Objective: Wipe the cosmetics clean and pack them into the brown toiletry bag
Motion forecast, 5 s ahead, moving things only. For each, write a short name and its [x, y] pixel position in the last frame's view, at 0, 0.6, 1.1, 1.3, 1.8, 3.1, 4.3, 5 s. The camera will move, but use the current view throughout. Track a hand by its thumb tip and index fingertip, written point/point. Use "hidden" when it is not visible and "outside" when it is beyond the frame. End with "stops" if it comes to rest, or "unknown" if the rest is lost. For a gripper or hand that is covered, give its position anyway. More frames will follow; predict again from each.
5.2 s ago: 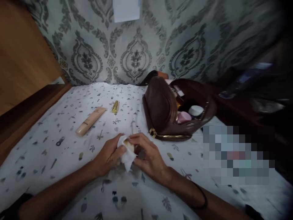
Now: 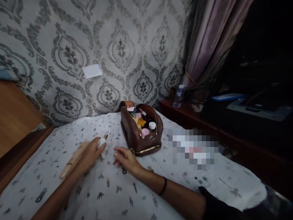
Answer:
white wipe: [102, 144] [106, 170] [94, 179] [94, 180] [95, 182] [96, 172] stops
small gold bottle: [105, 137] [109, 158] [106, 165] [107, 165] [106, 167] [110, 162] stops
left hand: [104, 143]/[103, 144] [105, 163]/[103, 168] [98, 158]/[105, 155] [100, 158]/[106, 156] [103, 161]/[105, 159] [102, 159]/[104, 158] [100, 156]/[100, 166] [101, 157]/[103, 158]
right hand: [112, 153]/[111, 151] [106, 168]/[104, 166] [103, 179]/[102, 171] [105, 176]/[105, 173] [106, 172]/[106, 171] [107, 166]/[105, 161] [106, 170]/[105, 161] [107, 163]/[108, 159]

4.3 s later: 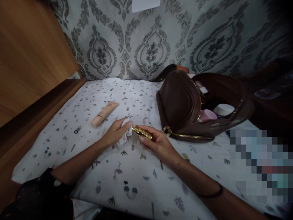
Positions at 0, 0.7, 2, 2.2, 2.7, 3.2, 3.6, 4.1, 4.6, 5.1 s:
left hand: [133, 121]/[129, 130] [133, 122]/[133, 124] [135, 128]/[137, 121] [136, 126]/[136, 120] [136, 126]/[135, 123] [136, 125]/[134, 126] [133, 123]/[135, 121] [134, 122]/[127, 134] [135, 125]/[130, 133] [135, 122]/[130, 131]
right hand: [138, 137]/[134, 127] [141, 131]/[138, 127] [143, 130]/[140, 128] [143, 130]/[140, 129] [143, 131]/[139, 129] [142, 130]/[139, 129] [144, 130]/[141, 127] [142, 132]/[139, 129] [142, 132]/[138, 128] [140, 135]/[137, 131]

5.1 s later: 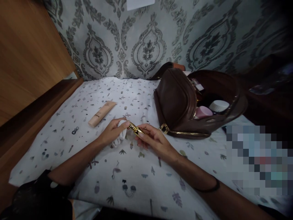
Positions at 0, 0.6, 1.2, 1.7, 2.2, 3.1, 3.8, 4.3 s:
white wipe: [120, 134] [126, 138] [127, 138] [133, 145] [129, 135] [125, 132] [126, 132] [128, 133]
small gold bottle: [137, 130] [138, 137] [135, 140] [139, 128] [141, 128] [137, 133] [137, 131] [136, 127]
left hand: [132, 121]/[127, 130] [135, 128]/[134, 127] [132, 120]/[135, 131] [140, 132]/[144, 127] [137, 127]/[137, 125] [129, 120]/[128, 115] [134, 126]/[131, 119] [133, 125]/[131, 117]
right hand: [137, 133]/[135, 130] [138, 133]/[132, 137] [133, 144]/[134, 139] [136, 139]/[137, 130] [142, 128]/[142, 126] [137, 135]/[137, 131] [138, 131]/[135, 130] [135, 135]/[134, 130]

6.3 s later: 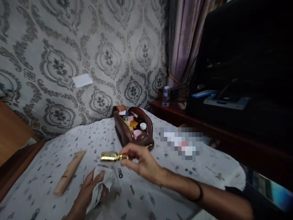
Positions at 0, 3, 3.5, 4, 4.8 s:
white wipe: [101, 185] hidden [105, 180] [101, 184] [73, 184]
small gold bottle: [112, 157] [137, 117] [134, 117] stops
beige cosmetic tube: [69, 173] [69, 173] [69, 173] [69, 173] [85, 176]
right hand: [119, 162]/[120, 157] [139, 117]/[138, 118] [132, 123]/[133, 125] [129, 126]/[127, 129] [88, 197]/[88, 181]

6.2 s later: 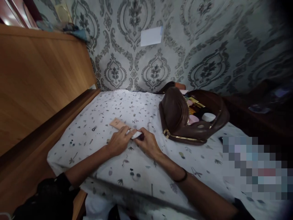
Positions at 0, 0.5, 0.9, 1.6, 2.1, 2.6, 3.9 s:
white wipe: [136, 134] [131, 141] [140, 137] [122, 124] [137, 131] [127, 127] [118, 126]
beige cosmetic tube: [125, 129] [126, 137] [127, 132] [132, 133] [133, 133] [135, 135] [133, 133]
left hand: [127, 136]/[135, 130] [124, 143]/[130, 135] [136, 139]/[139, 134] [122, 124]/[121, 127] [135, 131]/[137, 129] [124, 126]/[126, 129] [117, 126]/[119, 128]
right hand: [135, 138]/[136, 135] [136, 149]/[139, 145] [140, 140]/[143, 139] [144, 139]/[144, 135] [144, 139]/[143, 134] [143, 140]/[144, 135] [146, 140]/[146, 135]

